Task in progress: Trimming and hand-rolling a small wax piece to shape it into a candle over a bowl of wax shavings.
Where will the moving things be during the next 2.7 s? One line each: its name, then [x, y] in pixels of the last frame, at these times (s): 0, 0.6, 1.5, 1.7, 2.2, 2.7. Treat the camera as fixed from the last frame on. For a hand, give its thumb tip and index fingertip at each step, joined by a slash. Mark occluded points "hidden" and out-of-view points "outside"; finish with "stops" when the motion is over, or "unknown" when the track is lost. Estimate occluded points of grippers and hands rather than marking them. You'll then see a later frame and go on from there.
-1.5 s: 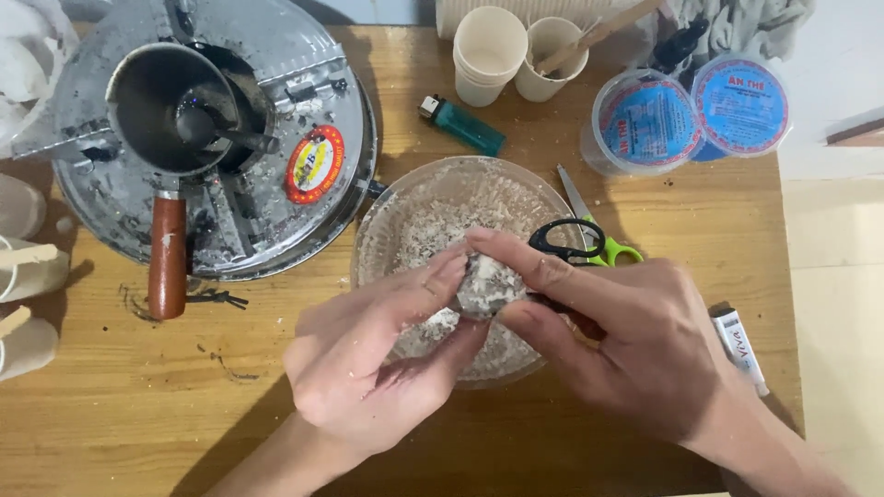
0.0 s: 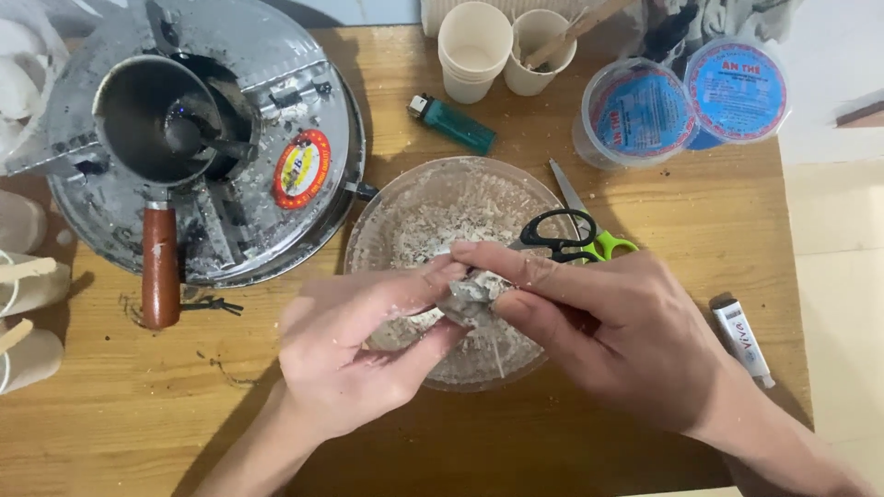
small gray-white wax candle piece with wick: [475, 294] [476, 299] [473, 270] [479, 281] [482, 302] [472, 285]
left hand: [462, 316]/[441, 274] [462, 323]/[451, 272] [454, 295]/[444, 269] [462, 303]/[440, 264] [462, 325]/[452, 267] [448, 306]/[436, 256]
right hand: [508, 305]/[468, 246] [524, 320]/[475, 252] [502, 276]/[459, 232] [521, 285]/[532, 298] [535, 322]/[479, 255] [512, 298]/[487, 266]

